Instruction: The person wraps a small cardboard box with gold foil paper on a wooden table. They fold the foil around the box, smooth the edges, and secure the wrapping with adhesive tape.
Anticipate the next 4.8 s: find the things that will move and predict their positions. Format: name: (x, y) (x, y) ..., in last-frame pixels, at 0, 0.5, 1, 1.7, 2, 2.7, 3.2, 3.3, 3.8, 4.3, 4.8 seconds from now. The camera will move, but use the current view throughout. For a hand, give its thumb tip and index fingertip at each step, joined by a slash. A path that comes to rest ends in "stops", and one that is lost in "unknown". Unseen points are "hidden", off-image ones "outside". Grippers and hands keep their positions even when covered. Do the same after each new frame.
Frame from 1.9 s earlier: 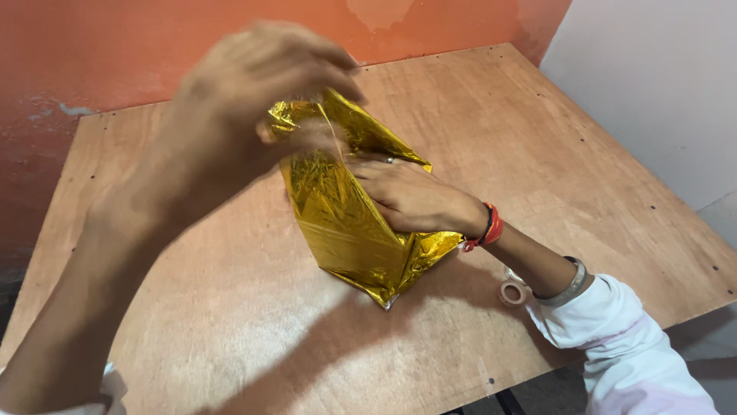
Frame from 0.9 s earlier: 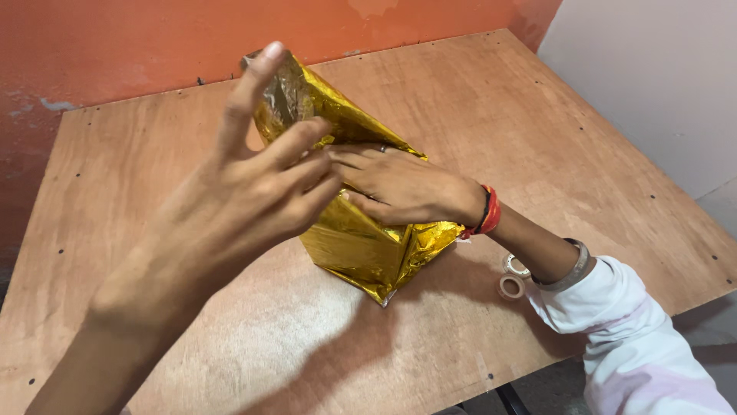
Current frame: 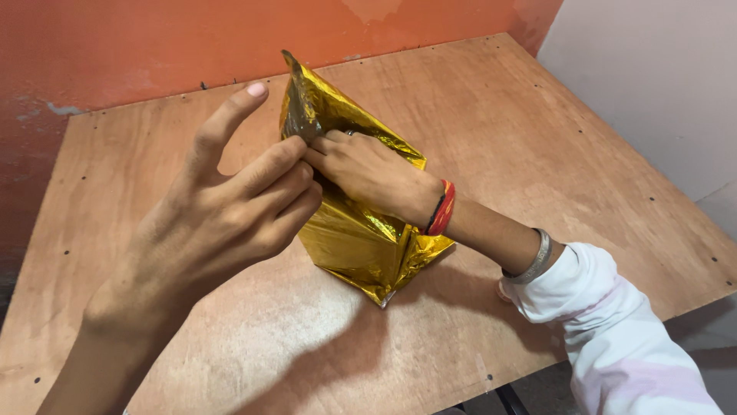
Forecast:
left hand: (273, 171)/(289, 181) (229, 172)/(278, 155) (256, 143)/(273, 133) (311, 195)/(307, 169) (253, 108)/(258, 82) (258, 98)/(259, 88) (237, 115)/(241, 92) (230, 145)/(239, 129) (324, 221)/(283, 175) (324, 216)/(293, 174) (314, 211)/(307, 183)
right hand: (325, 171)/(308, 154) (337, 180)/(312, 164) (327, 175)/(302, 162) (320, 187)/(309, 169) (315, 189)/(306, 170) (314, 195)/(296, 169) (322, 202)/(308, 181) (319, 201)/(303, 177) (326, 200)/(320, 179) (323, 190)/(311, 164) (408, 114)/(394, 106)

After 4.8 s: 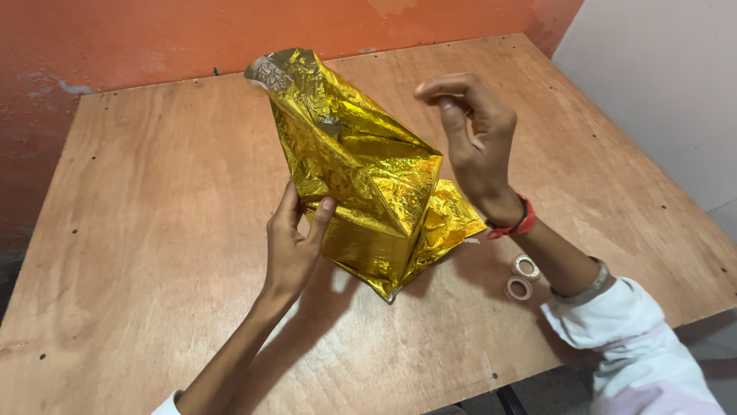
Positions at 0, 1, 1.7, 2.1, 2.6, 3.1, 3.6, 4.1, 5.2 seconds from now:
box wrapped in gold foil: (371, 202) (371, 205) (366, 205) (362, 205) (372, 215) (358, 195) (354, 205) (365, 214) (356, 224)
left hand: (331, 200)/(324, 172) (384, 257)/(288, 199) (380, 261)/(285, 190) (359, 250)/(291, 192) (360, 175)/(394, 123) (272, 150)/(305, 106) (264, 180)/(289, 141) (325, 208)/(355, 158) (301, 199)/(311, 186)
right hand: (433, 108)/(419, 99) (415, 165)/(382, 144) (401, 185)/(388, 143) (390, 205)/(394, 149) (385, 210)/(389, 155) (379, 231)/(389, 152) (382, 235)/(381, 156) (392, 238)/(378, 163) (415, 204)/(374, 174)

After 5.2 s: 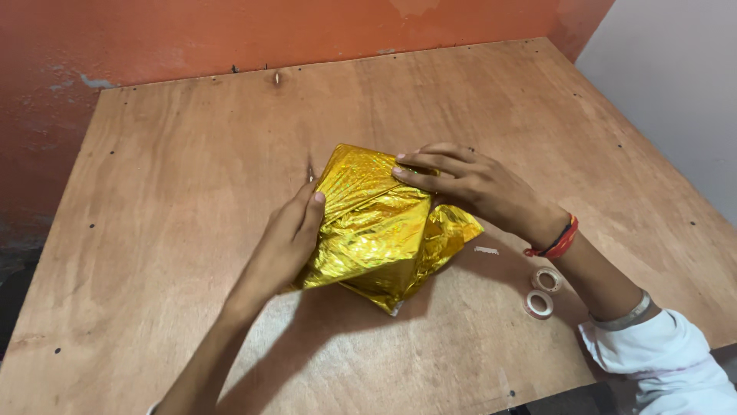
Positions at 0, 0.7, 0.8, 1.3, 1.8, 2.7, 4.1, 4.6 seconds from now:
box wrapped in gold foil: (374, 221) (387, 225) (390, 226) (393, 236) (390, 217) (388, 185) (363, 172) (363, 172)
tape roll with red print: (539, 303) (539, 303) (539, 303) (539, 303) (539, 303) (539, 303) (390, 195) (396, 199)
left hand: (320, 195)/(330, 182) (356, 288)/(327, 223) (319, 277)/(295, 216) (375, 193)/(388, 146) (380, 265)/(395, 199) (422, 218)/(404, 162) (375, 199)/(377, 175) (395, 213)/(381, 184)
right hand: (434, 203)/(394, 171) (436, 157)/(399, 145) (437, 155)/(399, 144) (435, 158)/(400, 147) (407, 140)/(371, 130) (562, 323)/(555, 296) (421, 197)/(402, 185) (428, 188)/(408, 195)

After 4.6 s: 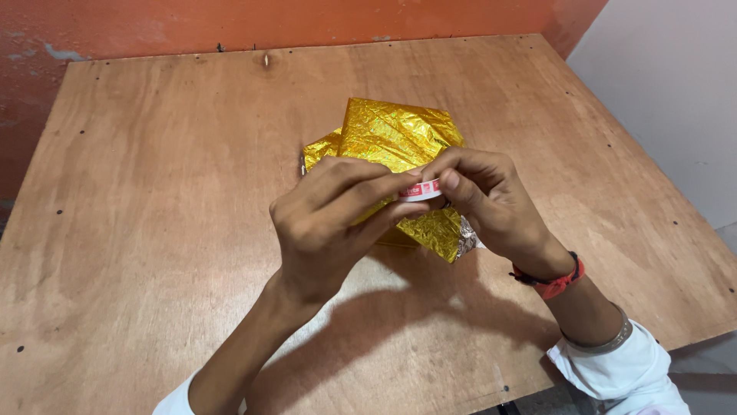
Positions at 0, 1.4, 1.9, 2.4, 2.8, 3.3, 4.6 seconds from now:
tape roll with red print: (420, 189) (397, 177) (402, 180) (397, 179) (389, 169) (436, 171) (403, 188)
left hand: (418, 203)/(408, 172) (381, 179)/(384, 152) (388, 192)/(384, 172) (386, 191)/(381, 175) (370, 175)/(372, 156) (382, 175)/(391, 154) (390, 173)/(387, 162)
right hand: (447, 179)/(422, 185) (417, 209)/(409, 180) (412, 192)/(448, 160) (417, 186)/(430, 171) (442, 162)/(437, 157) (458, 148)/(453, 151) (424, 175)/(426, 156)

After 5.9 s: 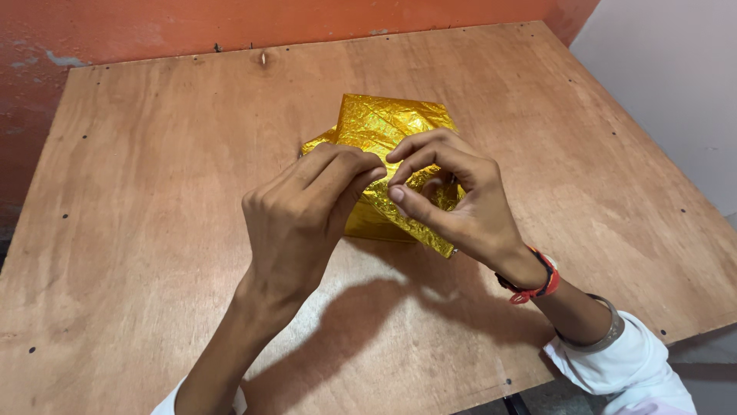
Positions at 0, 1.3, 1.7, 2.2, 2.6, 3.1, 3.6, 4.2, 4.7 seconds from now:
tape roll with red print: hidden (387, 185) (386, 191) (386, 199) (381, 197) (373, 204) stops
small white tape scrap: hidden hidden hidden (482, 236) (483, 234) (481, 298) (480, 367) (488, 370) (495, 372)
left hand: (377, 172)/(369, 164) (375, 177)/(374, 165) (371, 179)/(368, 167) (375, 179)/(365, 169) (368, 180)/(363, 171) (370, 185)/(364, 173) (368, 173)/(358, 166) (367, 173)/(357, 166) (362, 171)/(352, 168)
right hand: (398, 191)/(401, 181) (393, 195)/(394, 166) (393, 191)/(389, 182) (492, 220)/(489, 210) (481, 294)/(491, 245) (470, 311)/(479, 254) (507, 398)/(489, 365) (498, 402)/(488, 384) (503, 388)/(507, 355)

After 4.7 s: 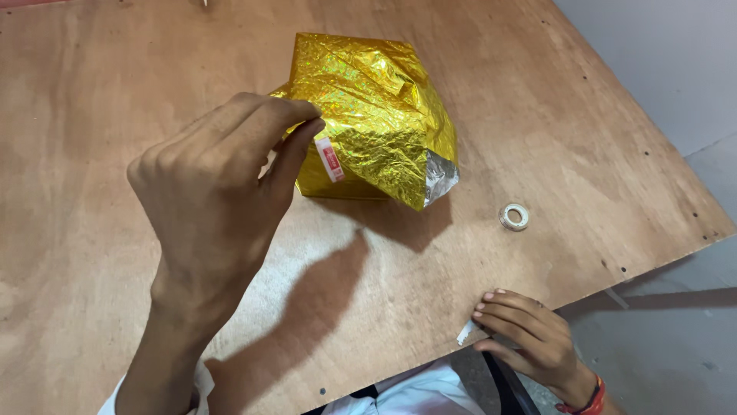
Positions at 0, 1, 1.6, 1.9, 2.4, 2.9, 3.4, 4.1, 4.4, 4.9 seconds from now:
tape roll with red print: (329, 159) (331, 165) (339, 193) (346, 164) (354, 192) (358, 189) (360, 192) (358, 191) (363, 191) (371, 190)
left hand: (316, 123)/(304, 119) (327, 129)/(315, 122) (343, 144)/(331, 135) (346, 146)/(333, 137) (348, 149)/(335, 142) (348, 155)/(336, 150) (353, 158)/(339, 149) (351, 160)/(341, 147) (352, 156)/(342, 147) (353, 150)/(339, 147)
right hand: (473, 347)/(477, 316) (466, 342)/(459, 332) (362, 197)/(363, 182) (369, 201)/(370, 190) (389, 187)/(387, 171) (377, 168)/(375, 153) (376, 170)/(378, 146) (375, 168)/(375, 151) (377, 169)/(375, 160) (387, 176)/(391, 168)

